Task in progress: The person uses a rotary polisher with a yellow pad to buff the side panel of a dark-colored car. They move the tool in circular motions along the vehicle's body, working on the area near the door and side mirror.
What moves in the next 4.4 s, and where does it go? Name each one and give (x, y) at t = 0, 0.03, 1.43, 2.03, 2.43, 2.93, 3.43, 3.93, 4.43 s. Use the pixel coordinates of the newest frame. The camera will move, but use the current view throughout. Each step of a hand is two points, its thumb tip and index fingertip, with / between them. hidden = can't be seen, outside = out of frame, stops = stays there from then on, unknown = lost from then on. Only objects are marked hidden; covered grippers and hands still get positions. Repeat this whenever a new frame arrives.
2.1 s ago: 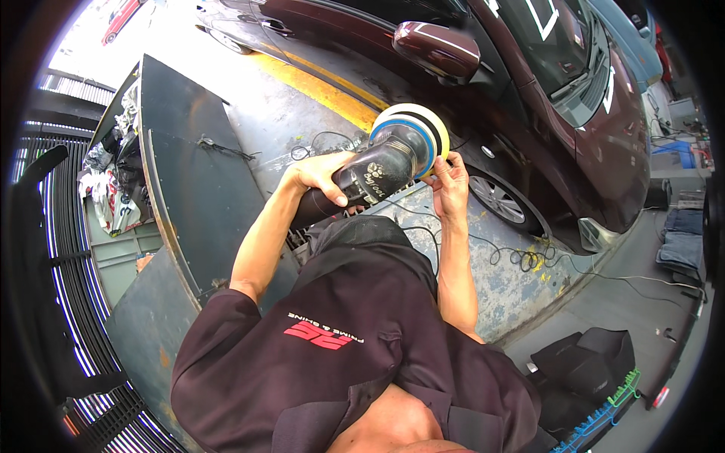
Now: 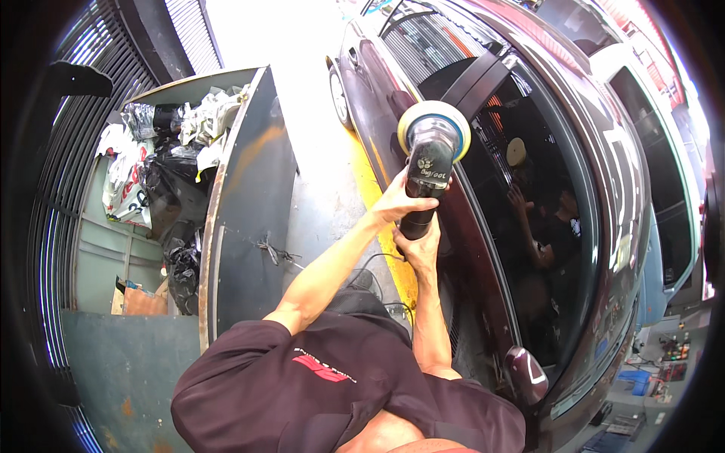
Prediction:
black polisher with yellow pad: (432, 159) (435, 156) (395, 118) (396, 122) (400, 133) (384, 98) (393, 117) (396, 118) (389, 100)
left hand: (435, 205)/(437, 173) (437, 198)/(434, 167) (383, 125)/(388, 121) (384, 130)/(389, 127) (380, 134)/(388, 126) (378, 112)/(383, 110) (391, 129)/(392, 127) (393, 126)/(390, 120) (388, 109)/(387, 106)
right hand: (394, 230)/(413, 211) (398, 226)/(416, 207) (356, 133)/(375, 137) (359, 136)/(378, 141) (355, 138)/(368, 143) (359, 115)/(377, 121) (367, 135)/(385, 141) (361, 132)/(378, 141) (359, 115)/(375, 124)

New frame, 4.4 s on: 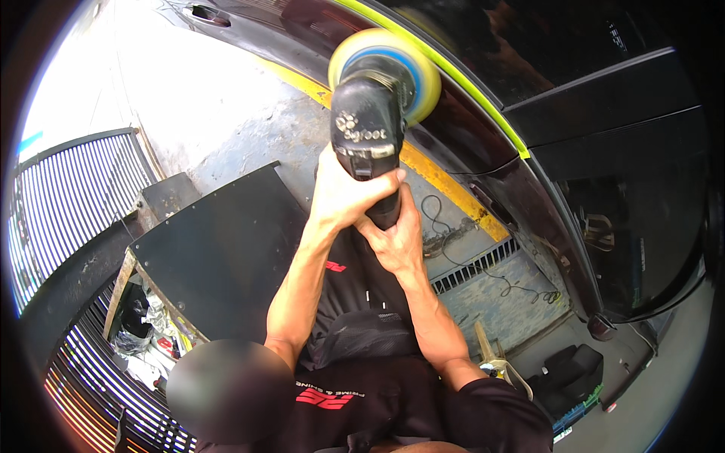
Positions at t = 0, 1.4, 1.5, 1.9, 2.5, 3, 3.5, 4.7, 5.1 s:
black polisher with yellow pad: (370, 117) (453, 180) (449, 178) (395, 137) (397, 122) (423, 191) (428, 213) (410, 176) (433, 181)
left hand: (400, 175)/(383, 149) (450, 243)/(441, 197) (445, 240)/(436, 195) (408, 200)/(401, 172) (410, 175)/(379, 109) (436, 226)/(438, 173) (461, 240)/(479, 213) (431, 191)/(437, 180) (447, 215)/(459, 219)
right hand: (349, 213)/(379, 183) (400, 250)/(418, 226) (398, 242)/(417, 220) (369, 201)/(393, 183) (362, 196)/(396, 166) (385, 219)/(435, 177) (410, 229)/(455, 191) (393, 190)/(430, 165) (411, 204)/(445, 177)

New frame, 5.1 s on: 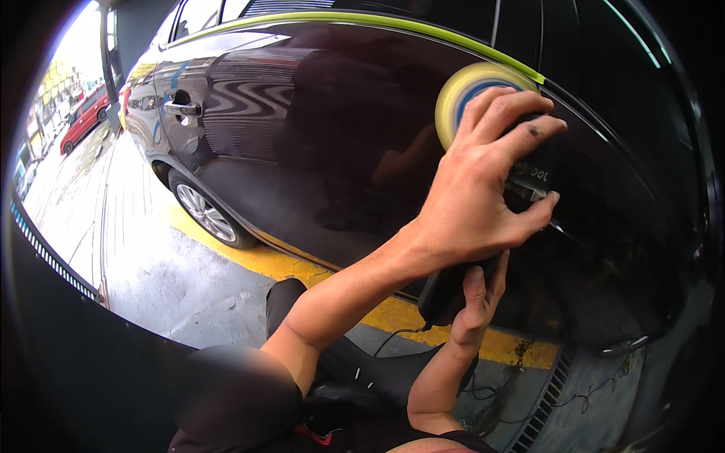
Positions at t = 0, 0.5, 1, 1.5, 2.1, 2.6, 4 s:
black polisher with yellow pad: (487, 176) (457, 163) (424, 138) (462, 153) (494, 164) (384, 103) (502, 147)
left hand: (542, 195)/(561, 128) (492, 164)/(504, 95) (457, 130)/(441, 51) (515, 119)/(494, 41) (556, 110)/(530, 42) (429, 22)/outside (569, 83)/(535, 24)
right hand: (474, 265)/(491, 219) (429, 248)/(457, 198) (380, 270)/(442, 190) (416, 275)/(464, 201) (470, 263)/(492, 196) (361, 222)/(404, 137) (468, 249)/(508, 176)

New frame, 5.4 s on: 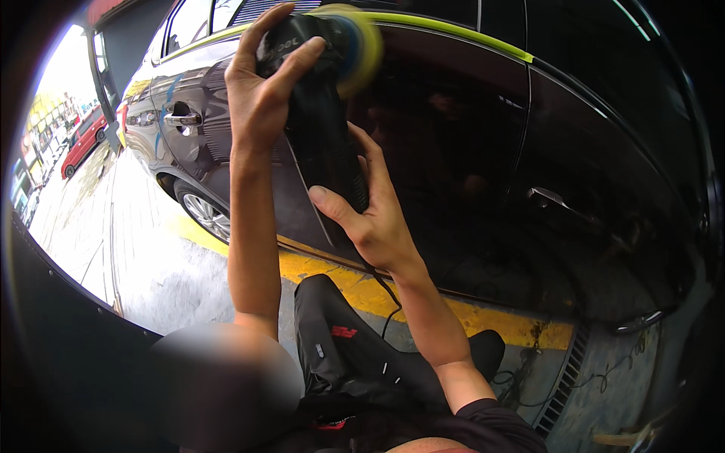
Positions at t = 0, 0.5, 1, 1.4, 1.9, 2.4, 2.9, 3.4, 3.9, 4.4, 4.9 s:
black polisher with yellow pad: (317, 96) (287, 127) (322, 148) (360, 163) (394, 173) (447, 188) (470, 165) (467, 207) (406, 192) (419, 202) (414, 202)
left hand: (313, 47)/(288, 10) (263, 102)/(236, 77) (311, 142)/(269, 104) (357, 165)/(307, 115) unknown
right hand: (313, 194)/(346, 128) (313, 217)/(332, 165) (353, 247)/(369, 197) (383, 264)/(400, 210) (419, 279)/(433, 225) (441, 290)/(458, 239) (456, 276)/(469, 224) (453, 298)/(461, 255) (405, 284)/(414, 245) (404, 282)/(412, 247) (394, 276)/(403, 246)

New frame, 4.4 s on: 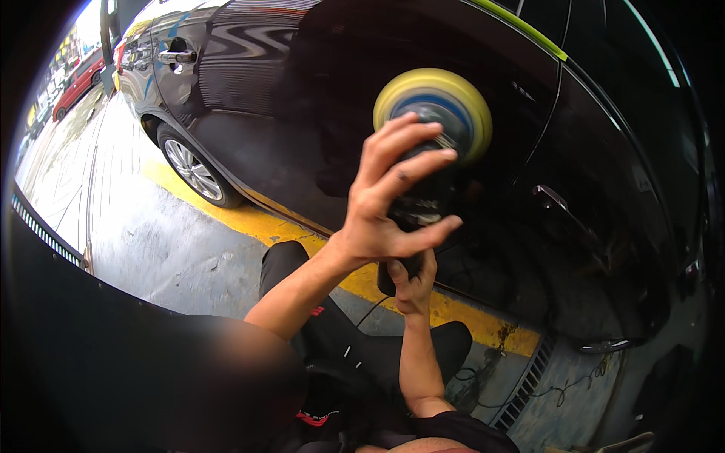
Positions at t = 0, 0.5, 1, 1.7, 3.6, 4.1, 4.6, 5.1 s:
black polisher with yellow pad: (421, 176) (416, 174) (402, 168) (374, 157) (429, 191) (429, 195) (347, 146) (307, 93)
left hand: (442, 217)/(448, 157) (437, 212)/(445, 154) (423, 204)/(425, 145) (396, 187)/(370, 124) (448, 227)/(449, 173) (451, 237)/(456, 184) (368, 178)/(343, 117) (316, 88)/(276, 43)
right hand: (388, 261)/(401, 225) (379, 253)/(391, 222) (368, 249)/(386, 222) (358, 240)/(389, 200) (394, 259)/(414, 225) (405, 270)/(420, 234) (333, 224)/(362, 187) (303, 167)/(341, 129)

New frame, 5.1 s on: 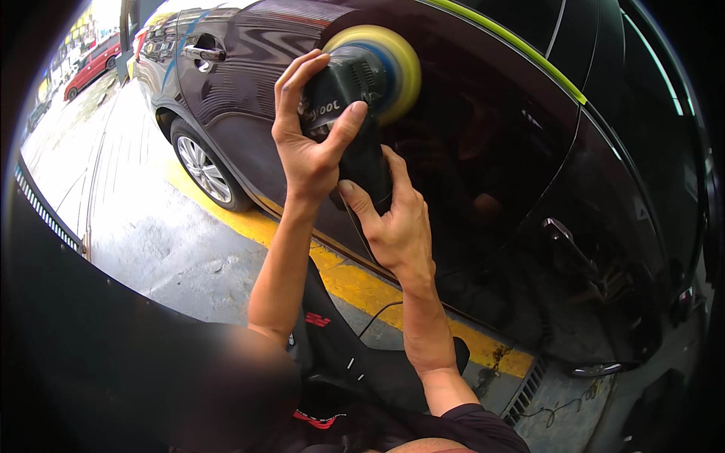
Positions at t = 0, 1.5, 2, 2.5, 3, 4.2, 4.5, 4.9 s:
black polisher with yellow pad: (353, 113) (380, 53) (508, 117) (540, 172) (514, 201) (339, 130) (323, 125) (323, 136)
left hand: (366, 110)/(330, 59) outside (569, 43)/(537, 1) (605, 129)/(586, 66) (550, 212)/(573, 161) (351, 150)/(322, 84) (328, 143)/(296, 86) (316, 133)/(277, 86)
right hand: (342, 185)/(376, 150) (383, 104)/(410, 47) (514, 197)/(523, 124) (507, 262)/(536, 186) (460, 296)/(493, 230) (345, 256)/(362, 191) (334, 252)/(349, 188) (341, 251)/(350, 182)

